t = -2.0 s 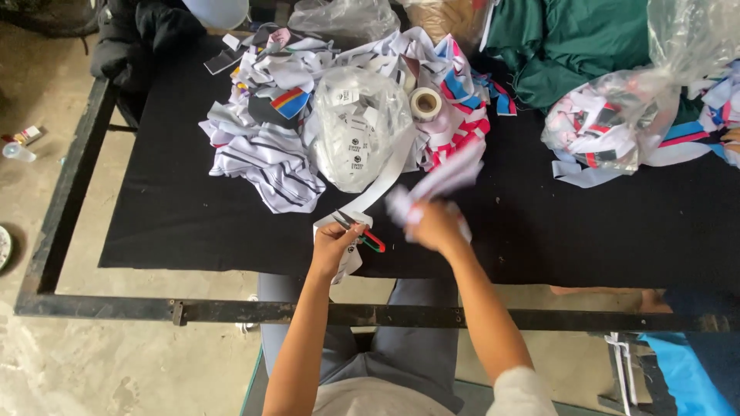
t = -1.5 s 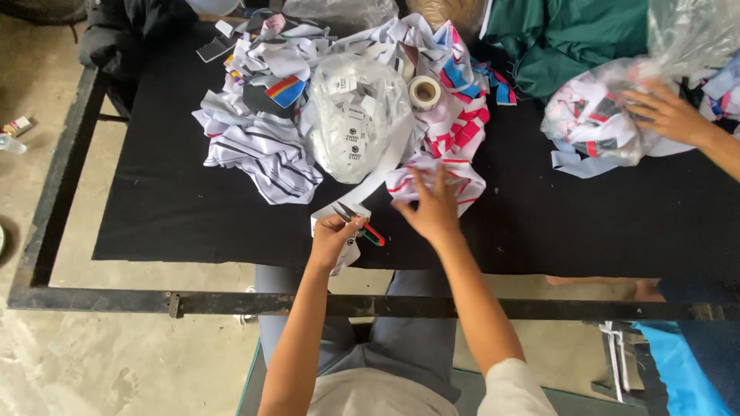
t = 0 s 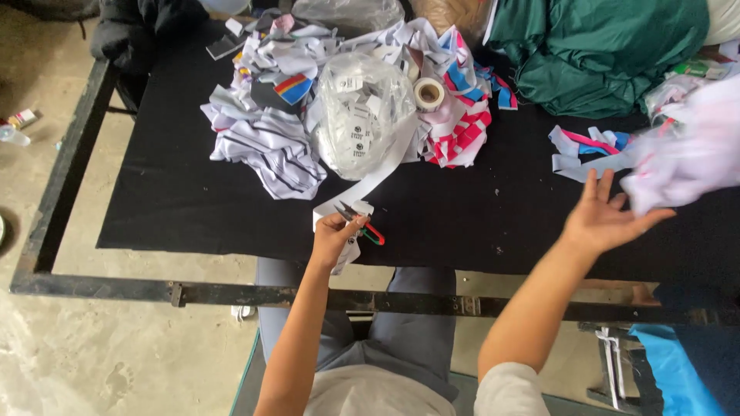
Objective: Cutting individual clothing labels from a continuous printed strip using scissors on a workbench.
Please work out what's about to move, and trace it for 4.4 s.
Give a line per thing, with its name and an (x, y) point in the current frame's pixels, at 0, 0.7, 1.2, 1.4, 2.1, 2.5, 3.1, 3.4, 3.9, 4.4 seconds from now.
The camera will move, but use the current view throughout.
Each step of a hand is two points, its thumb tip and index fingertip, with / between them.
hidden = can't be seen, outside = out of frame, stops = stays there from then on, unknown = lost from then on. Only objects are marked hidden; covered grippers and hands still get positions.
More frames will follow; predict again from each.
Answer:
red-handled thread snips: (363, 225) (386, 234) (425, 227) (451, 214) (501, 183) (520, 172) (449, 189) (446, 192) (438, 194) (414, 226)
white printed label strip: (345, 201) (344, 213) (374, 237) (384, 232) (397, 206) (397, 187) (390, 233) (396, 241) (391, 243) (369, 239)
white fabric piece with thin pink stripes: (687, 156) (695, 202) (695, 202) (695, 202) (695, 202) hidden hidden hidden hidden hidden
left hand: (364, 222)/(361, 228) (375, 228)/(376, 223) (376, 241)/(371, 206) (384, 247)/(380, 218) (369, 226)/(365, 231) (355, 214)/(345, 206) (396, 245)/(381, 202) (402, 258)/(410, 232) (396, 258)/(408, 237) (382, 239)/(385, 216)
right hand: (657, 206)/(639, 178) (371, 238)/(381, 220) (395, 222)/(395, 222) (419, 205)/(421, 208) (466, 165)/(468, 167) (480, 148)/(477, 152) (409, 190)/(413, 201) (410, 193)/(414, 201) (407, 198)/(411, 196) (427, 231)/(413, 217)

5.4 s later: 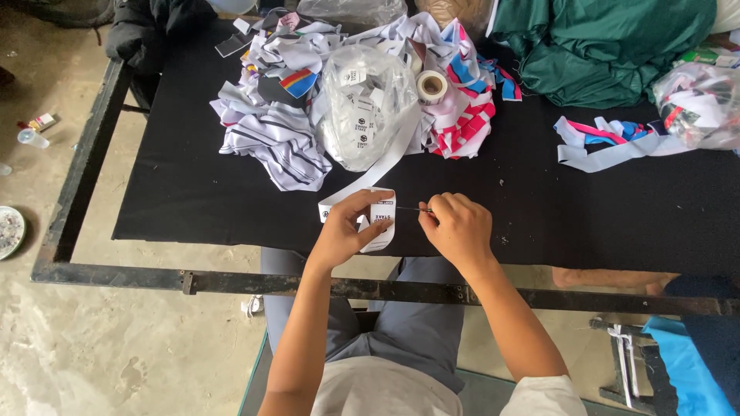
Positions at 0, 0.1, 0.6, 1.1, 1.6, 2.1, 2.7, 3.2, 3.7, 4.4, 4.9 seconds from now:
red-handled thread snips: (416, 209) (415, 210) (412, 215) (410, 216) (410, 216) (410, 217) (407, 219) (406, 220) (432, 201) (438, 184) (398, 103)
white printed label strip: (376, 220) (376, 219) (383, 221) (384, 222) (383, 222) (383, 224) (386, 225) (385, 226) (380, 233) (367, 216) (360, 211)
cut white label piece: hidden hidden hidden hidden hidden hidden hidden hidden (391, 202) (416, 188) (374, 83)
left hand: (389, 227)/(394, 195) (388, 226)/(393, 193) (394, 231)/(399, 198) (395, 234)/(400, 200) (393, 235)/(400, 202) (394, 235)/(399, 203) (396, 238)/(402, 205) (395, 237)/(401, 204) (398, 235)/(402, 198) (370, 200)/(365, 169) (379, 210)/(382, 189)
right hand: (422, 208)/(436, 221) (422, 208)/(435, 221) (415, 210)/(428, 225) (414, 211)/(426, 227) (413, 213)/(425, 227) (413, 213)/(426, 227) (411, 216)/(418, 226) (411, 218)/(418, 226) (411, 209)/(414, 202) (421, 201)/(423, 192) (375, 104)/(383, 105)

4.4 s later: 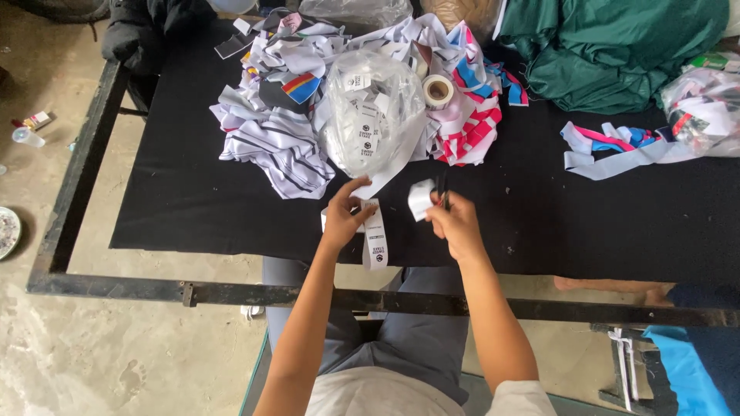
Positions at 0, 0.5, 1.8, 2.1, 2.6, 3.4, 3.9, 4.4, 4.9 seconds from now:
red-handled thread snips: (443, 195) (404, 115) (460, 149) (484, 117) (545, 129) (729, 106) (550, 151) (458, 174) (434, 223)
white printed label strip: (371, 229) (363, 222) (373, 220) (374, 219) (373, 215) (354, 207) stops
cut white label piece: (421, 199) (380, 94) hidden hidden hidden hidden hidden hidden hidden
pink and white striped fabric: (468, 132) (468, 132) (470, 131) (453, 145) (470, 157) (519, 200) (523, 139) (470, 167) (468, 162)
left hand: (374, 211)/(368, 180) (382, 220)/(385, 199) (403, 218)/(406, 201) (399, 212)/(395, 198) (397, 207)/(394, 194) (438, 148)/(441, 152) (470, 216)/(468, 222) (401, 192)/(404, 184) (396, 202)/(386, 168)
right hand: (426, 212)/(428, 204) (381, 116)/(389, 116) (459, 148)/(461, 139) (472, 107)/(469, 107) (502, 121)/(502, 126) (639, 129)/(651, 108) outside (443, 165)/(448, 167) (418, 218)/(419, 215)

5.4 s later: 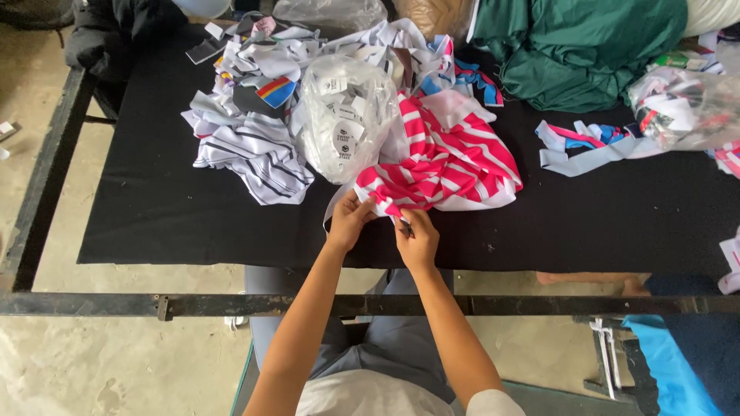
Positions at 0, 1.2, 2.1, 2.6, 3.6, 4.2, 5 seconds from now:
red-handled thread snips: (406, 228) (386, 243) (387, 245) (392, 238) hidden hidden (402, 196)
white printed label strip: (331, 211) (331, 211) (331, 211) (331, 211) (331, 211) (331, 211) (372, 174)
pink and white striped fabric: (445, 159) (443, 160) (444, 160) (445, 160) (449, 152) (449, 48) (434, 61)
left hand: (375, 196)/(373, 184) (365, 194)/(367, 175) (371, 200)/(369, 179) (379, 216)/(376, 183) (378, 211)/(384, 199) (385, 211)/(388, 206) (385, 207)/(381, 185)
right hand: (397, 215)/(399, 211) (391, 235)/(373, 219) (388, 232)/(375, 226) (392, 226)/(384, 214) (431, 174)/(472, 150) (458, 36)/(506, 11) (404, 194)/(400, 191)

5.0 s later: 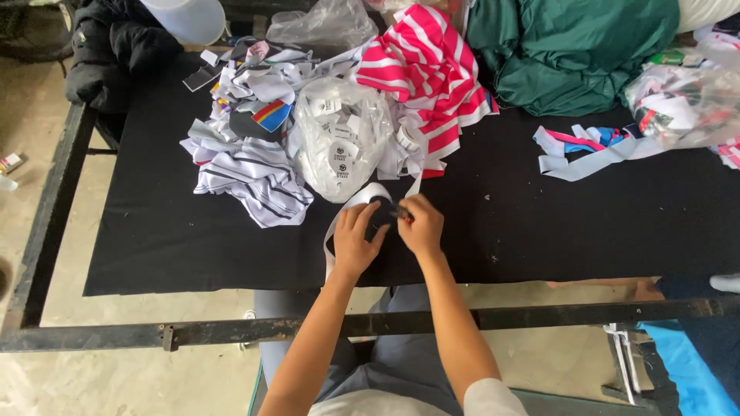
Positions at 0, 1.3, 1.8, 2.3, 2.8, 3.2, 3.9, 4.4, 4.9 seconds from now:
red-handled thread snips: (402, 211) hidden hidden (479, 141) (424, 228) (427, 244) (421, 238) (432, 227) (393, 251)
white printed label strip: (370, 194) (395, 206) (418, 211) (428, 195) (408, 217) (403, 238) (385, 232) (398, 231) (383, 227)
roll of label tape: (408, 138) (406, 110) (406, 118) stops
left hand: (385, 225)/(380, 203) (391, 230)/(388, 228) (413, 253)/(410, 241) (402, 241)/(399, 214) (405, 248)/(403, 264) (387, 233)/(400, 250) (387, 232)/(385, 233) (393, 262)/(385, 227) (376, 255)/(358, 212)
right hand: (404, 210)/(400, 207) (409, 117)/(410, 129) (415, 151)/(421, 150) (451, 142)/(449, 147) (416, 225)/(404, 234) (396, 251)/(403, 251) (401, 245)/(388, 226) (412, 228)/(407, 206) (377, 252)/(370, 235)

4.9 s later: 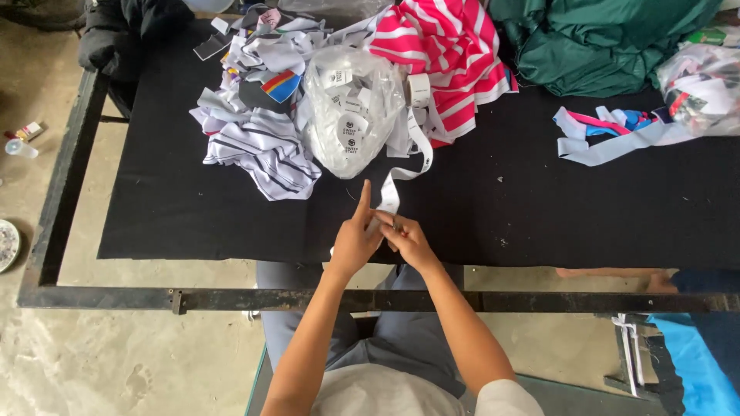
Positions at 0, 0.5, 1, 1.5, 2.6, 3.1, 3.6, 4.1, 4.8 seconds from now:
red-handled thread snips: (398, 226) (492, 205) (421, 215) (441, 213) (473, 209) (519, 220) (406, 225) (440, 211) (480, 209)
white printed label strip: (388, 201) (414, 216) (402, 196) (399, 200) (413, 208) (408, 212) (423, 197) (418, 199) (406, 197)
left hand: (379, 229)/(363, 185) (357, 250)/(365, 213) (393, 216)/(393, 184) (375, 217)/(366, 187) (362, 240)/(366, 202) (309, 205)/(308, 188) (352, 200)/(351, 179) (372, 216)/(365, 204) (347, 208)/(343, 194)
right hand: (381, 226)/(375, 209) (478, 190)/(477, 174) (404, 214)/(404, 189) (417, 205)/(419, 191) (456, 200)/(470, 185) (503, 206)/(531, 203) (393, 235)/(384, 202) (422, 213)/(416, 181) (458, 201)/(464, 177)

